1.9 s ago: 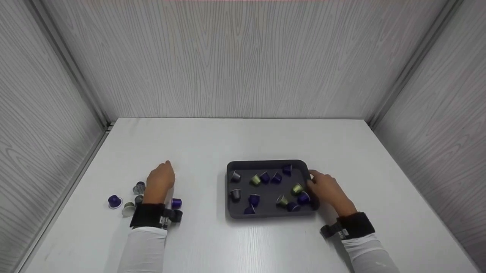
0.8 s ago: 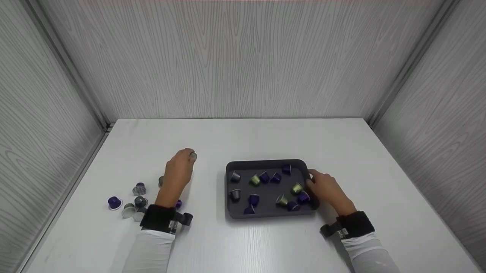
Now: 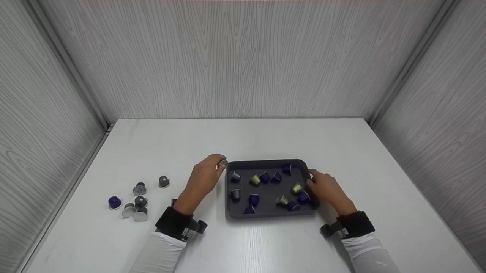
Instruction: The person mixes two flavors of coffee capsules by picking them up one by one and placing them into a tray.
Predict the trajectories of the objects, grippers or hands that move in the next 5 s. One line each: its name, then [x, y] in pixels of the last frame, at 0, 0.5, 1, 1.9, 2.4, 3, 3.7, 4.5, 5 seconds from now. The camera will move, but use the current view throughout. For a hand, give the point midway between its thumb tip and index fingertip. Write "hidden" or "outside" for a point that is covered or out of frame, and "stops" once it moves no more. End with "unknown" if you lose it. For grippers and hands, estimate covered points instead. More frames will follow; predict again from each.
green coffee capsule: [223, 163] [242, 177] [264, 186] [265, 196] [265, 202] stops
purple coffee capsule: [174, 202] [174, 202] [174, 202] [174, 202] [174, 202] [174, 202] [176, 200] [178, 197] [184, 191]
left hand: [223, 159] [241, 172] [262, 182] [266, 195] [255, 188] [229, 183] [199, 181] [179, 194] [181, 188]

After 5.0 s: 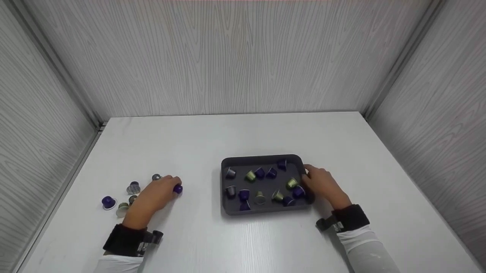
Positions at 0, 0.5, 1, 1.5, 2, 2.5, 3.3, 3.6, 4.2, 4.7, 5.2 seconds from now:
purple coffee capsule: [178, 189] [185, 176] [209, 163] [232, 156] [247, 157] [253, 166] [256, 180] [257, 186] stops
left hand: [175, 186] [183, 173] [207, 160] [230, 153] [245, 154] [251, 164] [256, 180] [254, 177] [242, 177] [218, 172] [193, 165]

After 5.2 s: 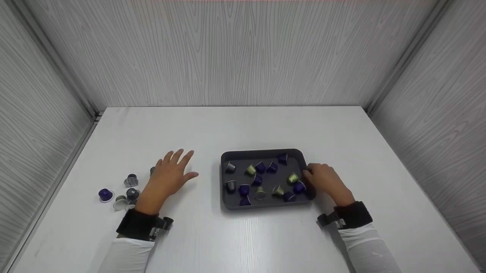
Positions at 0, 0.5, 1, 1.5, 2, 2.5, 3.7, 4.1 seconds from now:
gray coffee capsule: [153, 171] [156, 172] [159, 172] [158, 172] [159, 168] [165, 163] [234, 148] [231, 145]
left hand: [192, 159] [171, 159] [160, 167] [155, 168] [156, 163] [163, 159] [214, 143] [226, 135]

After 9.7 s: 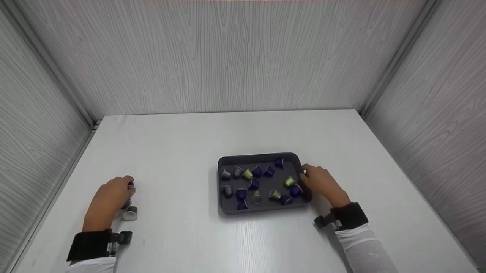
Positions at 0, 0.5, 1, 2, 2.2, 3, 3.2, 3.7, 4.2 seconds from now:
dark purple coffee capsule: [131, 187] [131, 186] [132, 177] [183, 154] [196, 152] [247, 165] [257, 175] hidden hidden
left hand: [131, 183] [130, 183] [133, 173] [182, 151] [195, 148] [245, 164] [255, 171] [267, 191] [265, 197]

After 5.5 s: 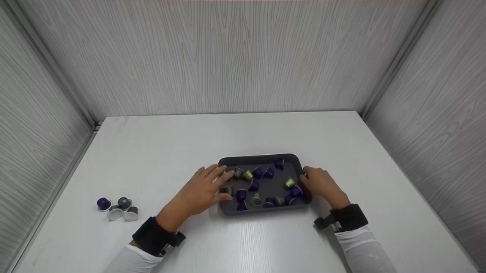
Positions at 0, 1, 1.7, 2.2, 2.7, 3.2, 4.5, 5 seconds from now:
gray coffee capsule: [125, 202] hidden hidden [131, 200] [134, 194] [152, 183] [229, 159] [252, 161]
left hand: [229, 181] [161, 182] [136, 196] [128, 201] [132, 192] [151, 178] [227, 155] [248, 160]

